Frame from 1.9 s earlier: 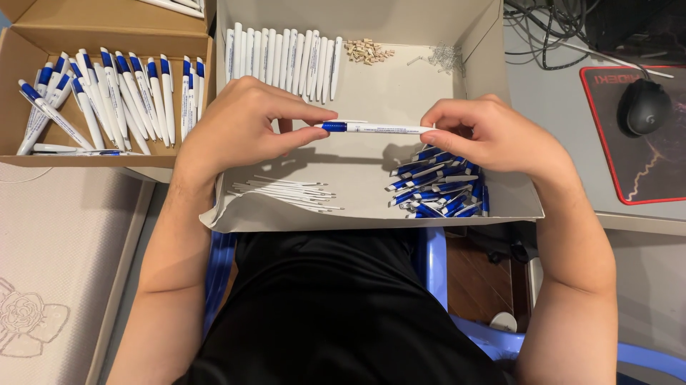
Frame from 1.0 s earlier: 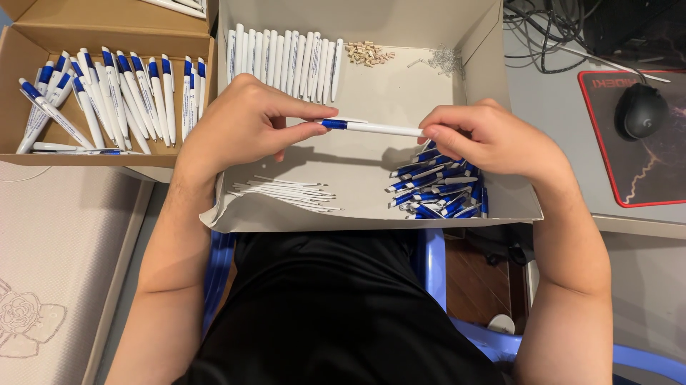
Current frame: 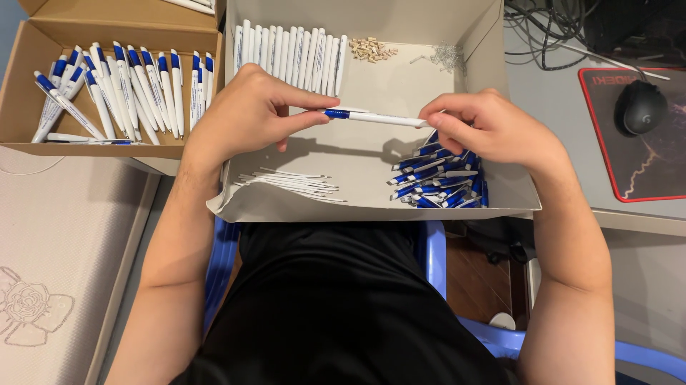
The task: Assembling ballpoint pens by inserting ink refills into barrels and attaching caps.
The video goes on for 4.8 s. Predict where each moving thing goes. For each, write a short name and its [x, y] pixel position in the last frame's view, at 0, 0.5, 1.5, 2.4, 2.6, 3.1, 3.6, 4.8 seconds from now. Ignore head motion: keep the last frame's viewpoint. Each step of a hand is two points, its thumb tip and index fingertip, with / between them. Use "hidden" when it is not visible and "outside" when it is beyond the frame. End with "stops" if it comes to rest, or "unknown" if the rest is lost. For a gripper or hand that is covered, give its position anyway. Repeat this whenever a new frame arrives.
left hand: [324, 121]/[336, 110] [324, 119]/[334, 110] [325, 119]/[335, 112] [325, 119]/[335, 112] [326, 120]/[336, 111] [327, 121]/[337, 113] [323, 101]/[325, 114] unknown
right hand: [431, 121]/[428, 134] [427, 128]/[424, 130] [425, 131]/[426, 134] [422, 136]/[422, 131] [423, 129]/[416, 138] stops

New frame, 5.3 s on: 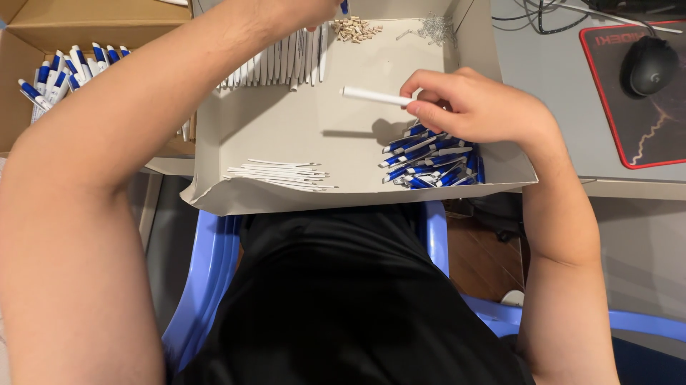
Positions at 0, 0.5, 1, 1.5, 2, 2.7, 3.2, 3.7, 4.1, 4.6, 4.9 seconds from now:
white pen barrel: [381, 97] [406, 48] [403, 40] [399, 54] [389, 83] [393, 96] [396, 96] [400, 99] [424, 74] stops
blue pen cap with white clip: hidden [398, 29] [434, 106] [433, 110] hidden hidden hidden hidden hidden hidden hidden
thin white ink refill: hidden hidden hidden hidden hidden [380, 77] [373, 50] [366, 20] [347, 21] [377, 68] [374, 67]
right hand: [414, 108]/[410, 108] [424, 75]/[426, 80] [428, 70]/[418, 78] [425, 77]/[413, 89] [409, 105]/[402, 107] [407, 115]/[409, 116] [407, 117]/[416, 121] [407, 118]/[416, 123] [413, 107]/[407, 107] [403, 111]/[436, 115] [404, 111]/[398, 110]

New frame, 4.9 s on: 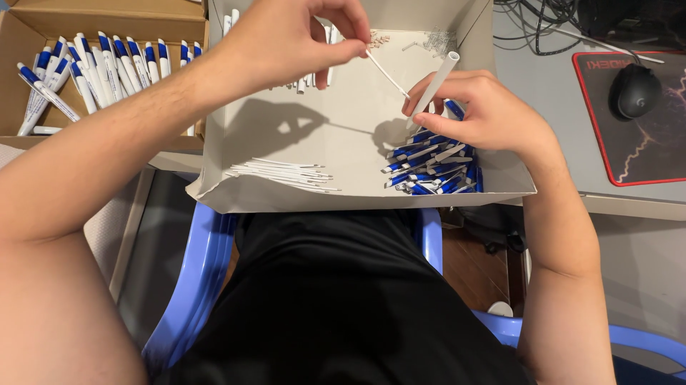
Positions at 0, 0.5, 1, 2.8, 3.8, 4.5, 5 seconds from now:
white pen barrel: [434, 86] [430, 87] [421, 88] [237, 42] [236, 34] stops
thin white ink refill: [387, 74] [338, 115] [297, 165] [284, 162] stops
white ballpoint pen: [165, 67] [165, 67] [165, 67] [165, 67] [165, 67] [157, 85] [156, 72]
blue pen cap with white clip: [162, 49] [162, 49] [162, 49] [162, 49] [162, 49] [157, 47] [155, 31]
left hand: [363, 47]/[360, 50] [291, 95]/[299, 106] [257, 161]/[255, 168] [151, 59]/[152, 62] unknown
right hand: [415, 119]/[409, 117] [417, 121]/[411, 122] [414, 124]/[423, 129] [421, 73]/[424, 66] [422, 93]/[419, 92] [412, 111]/[405, 113] [413, 114]/[404, 116]

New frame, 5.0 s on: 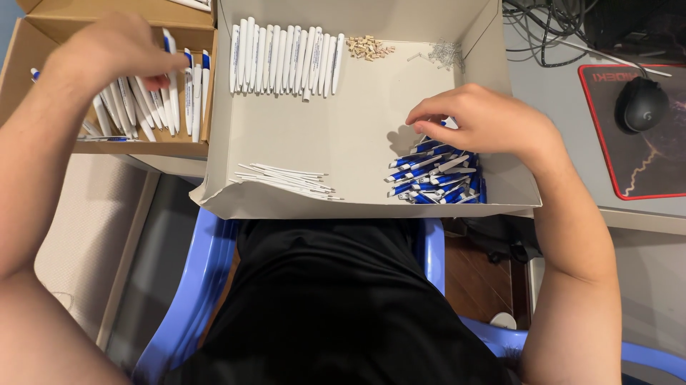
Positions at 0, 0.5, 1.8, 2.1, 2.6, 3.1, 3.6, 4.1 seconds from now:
white ballpoint pen: [174, 88] hidden [398, 109] [398, 112] [392, 120] [392, 119] [392, 113] [395, 121]
blue pen cap with white clip: [169, 42] hidden [346, 114] [346, 113] [346, 124] [346, 121] [347, 116] [350, 124]
right hand: [419, 126]/[411, 128] [422, 118]/[413, 119] [432, 110]/[425, 112] [426, 121]/[421, 118] [424, 115]/[421, 131] [427, 113]/[425, 132] [426, 109]/[424, 127] [423, 117]/[421, 138]

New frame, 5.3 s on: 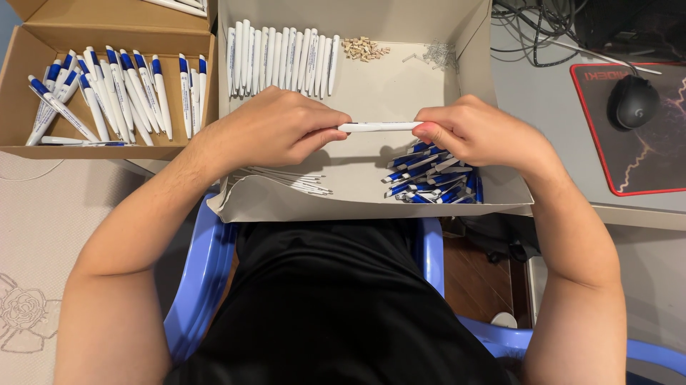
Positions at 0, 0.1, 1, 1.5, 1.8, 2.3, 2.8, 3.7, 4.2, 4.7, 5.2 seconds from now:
left hand: [342, 132]/[328, 145] [341, 132]/[322, 147] [333, 127]/[331, 134] [335, 127]/[319, 141] [333, 126]/[337, 135] [332, 127]/[342, 132] [333, 127]/[339, 136] [332, 129]/[330, 140] [331, 129]/[327, 143] [332, 130]/[321, 144] [332, 130]/[329, 142]
right hand: [418, 125]/[428, 144] [417, 127]/[427, 143] [420, 112]/[431, 140] [421, 122]/[411, 126] [419, 113]/[427, 141] [419, 118]/[413, 131] [419, 129]/[415, 124] [416, 126]/[412, 133] [417, 134]/[417, 131] [417, 129]/[415, 134] [416, 127]/[413, 136]

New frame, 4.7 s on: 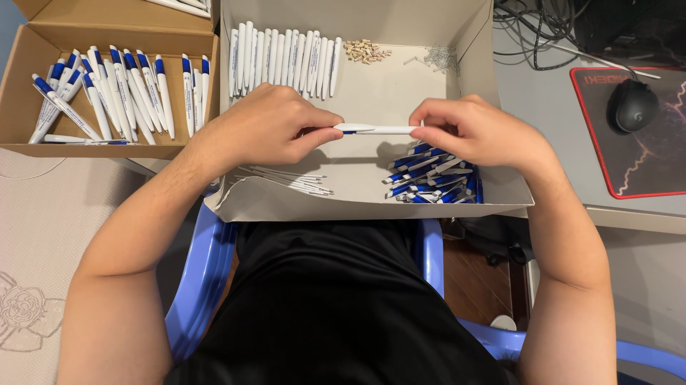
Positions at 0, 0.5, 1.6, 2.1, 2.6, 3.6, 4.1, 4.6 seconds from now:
white ballpoint pen: [389, 129] [389, 131] [389, 133] [390, 134] [390, 134] [397, 134] [399, 135] [401, 120]
blue pen cap with white clip: [346, 129] [347, 130] [347, 131] [348, 132] [348, 135] [348, 133] [349, 133] [342, 116]
left hand: [335, 130]/[323, 144] [334, 130]/[331, 142] [336, 130]/[315, 146] [336, 134]/[315, 147] [335, 138]/[331, 142] [340, 142]/[327, 144] [337, 134]/[338, 138] [329, 118]/[330, 122]

